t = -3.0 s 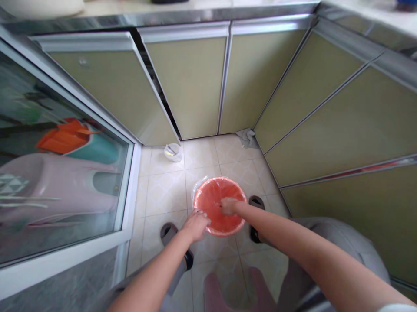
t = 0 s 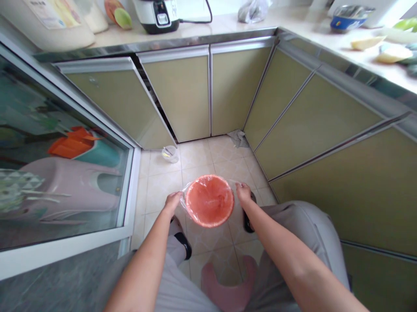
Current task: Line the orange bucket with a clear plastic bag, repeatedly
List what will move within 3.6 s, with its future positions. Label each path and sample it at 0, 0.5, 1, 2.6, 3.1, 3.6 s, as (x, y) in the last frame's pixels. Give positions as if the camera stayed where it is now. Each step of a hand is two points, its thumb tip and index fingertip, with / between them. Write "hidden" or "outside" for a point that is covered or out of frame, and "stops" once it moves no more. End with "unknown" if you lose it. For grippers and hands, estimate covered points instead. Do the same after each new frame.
clear plastic bag: (208, 199) (209, 192) (212, 199) hidden (221, 217) (223, 211)
left hand: (184, 193)/(183, 196) (193, 190)/(192, 192) (194, 190)/(192, 193) unknown
right hand: (236, 182)/(238, 188) (230, 172)/(225, 177) (230, 178)/(225, 182) unknown

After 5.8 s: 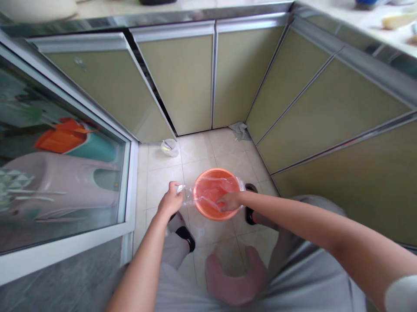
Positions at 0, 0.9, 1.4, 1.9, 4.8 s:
left hand: (181, 193)/(180, 186) (178, 210)/(182, 209) (185, 202)/(185, 203) (191, 200)/(194, 189) (196, 200)/(194, 202)

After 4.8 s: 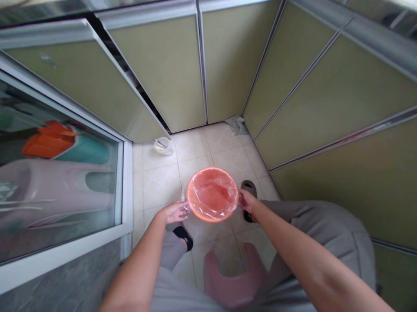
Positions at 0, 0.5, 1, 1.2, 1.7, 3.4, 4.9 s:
clear plastic bag: (212, 195) (212, 196) (212, 195) (212, 195) (220, 192) (219, 197) (217, 203)
left hand: (190, 202)/(188, 203) (190, 204)/(184, 204) (194, 205)/(191, 212) (194, 207)/(191, 210) (205, 209)/(203, 212) (201, 213)/(193, 210) (198, 234)/(204, 217)

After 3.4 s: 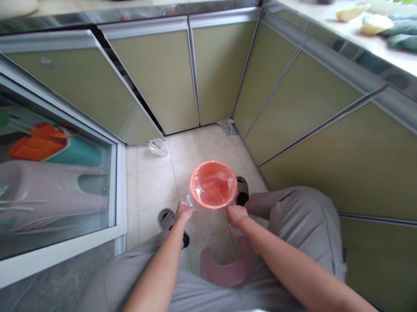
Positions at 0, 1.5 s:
left hand: (196, 207)/(189, 205) (194, 221)/(199, 206)
right hand: (230, 216)/(229, 216) (252, 224)/(240, 211)

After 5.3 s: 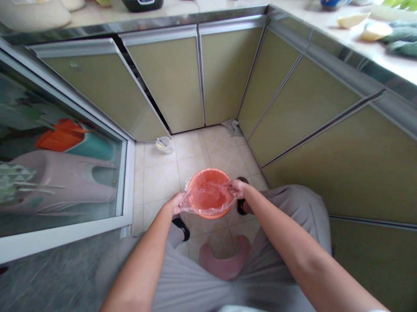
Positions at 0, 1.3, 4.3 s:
clear plastic bag: (208, 195) (228, 221) (211, 199)
right hand: (226, 186)/(229, 184) (295, 207)/(280, 210) (236, 182)/(236, 184)

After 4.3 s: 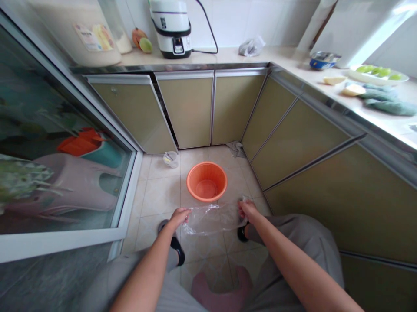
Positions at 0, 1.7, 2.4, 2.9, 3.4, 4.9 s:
left hand: (193, 210)/(189, 214) (186, 199)/(185, 196) unknown
right hand: (238, 203)/(238, 205) (235, 193)/(236, 195) (288, 160)/(272, 185) (233, 148)/(231, 164) (232, 184)/(229, 184) (237, 228)/(242, 233)

